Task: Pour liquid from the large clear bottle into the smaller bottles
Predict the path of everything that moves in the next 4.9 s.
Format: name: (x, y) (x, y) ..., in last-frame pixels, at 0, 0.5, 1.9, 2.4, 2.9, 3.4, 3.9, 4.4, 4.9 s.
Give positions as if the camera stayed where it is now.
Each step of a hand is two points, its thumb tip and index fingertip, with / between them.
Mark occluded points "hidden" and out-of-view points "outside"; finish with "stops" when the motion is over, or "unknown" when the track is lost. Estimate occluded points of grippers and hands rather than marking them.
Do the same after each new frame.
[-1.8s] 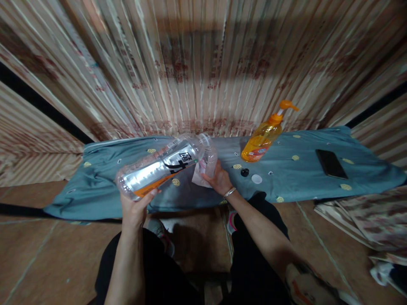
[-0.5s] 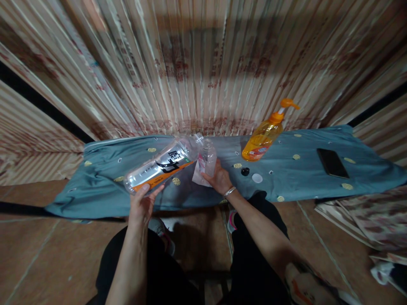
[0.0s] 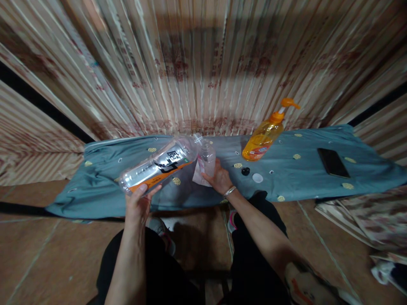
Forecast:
left hand: (149, 182)/(142, 169) (145, 180)/(138, 169) (146, 178)/(139, 172) (147, 184)/(139, 166) (146, 183)/(139, 172) (145, 181)/(137, 172) (142, 181)/(134, 176) stops

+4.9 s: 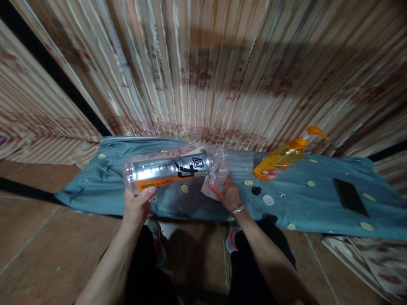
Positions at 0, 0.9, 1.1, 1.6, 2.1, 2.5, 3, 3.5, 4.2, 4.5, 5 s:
left hand: (157, 186)/(151, 178) (158, 185)/(149, 177) (159, 185)/(150, 180) (159, 185)/(151, 179) (160, 183)/(150, 176) (159, 184)/(149, 174) (160, 184)/(149, 175) (160, 184)/(149, 173) (160, 185)/(149, 168) (160, 185)/(149, 171) (160, 185)/(148, 172)

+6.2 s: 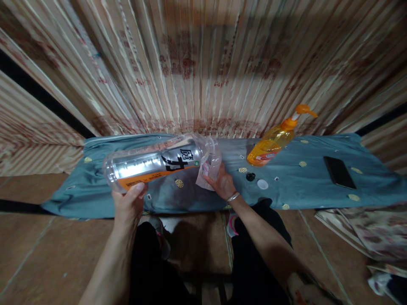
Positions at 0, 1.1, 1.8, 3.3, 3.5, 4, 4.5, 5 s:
left hand: (148, 182)/(130, 161) (148, 182)/(136, 172) (149, 183)/(139, 176) (147, 178)/(137, 171) (147, 176)/(137, 170) (146, 176)/(135, 166) (144, 172)/(139, 170) (144, 174)/(140, 177)

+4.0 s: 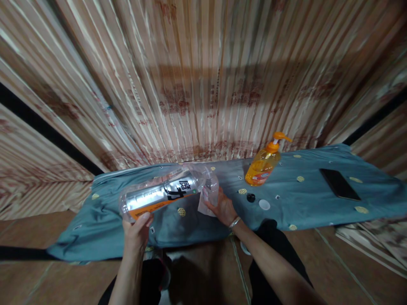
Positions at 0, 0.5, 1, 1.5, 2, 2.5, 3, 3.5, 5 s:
left hand: (152, 211)/(142, 201) (150, 207)/(145, 204) (150, 208)/(145, 211) (151, 212)/(148, 211) (150, 209)/(148, 208) (150, 208)/(143, 201) stops

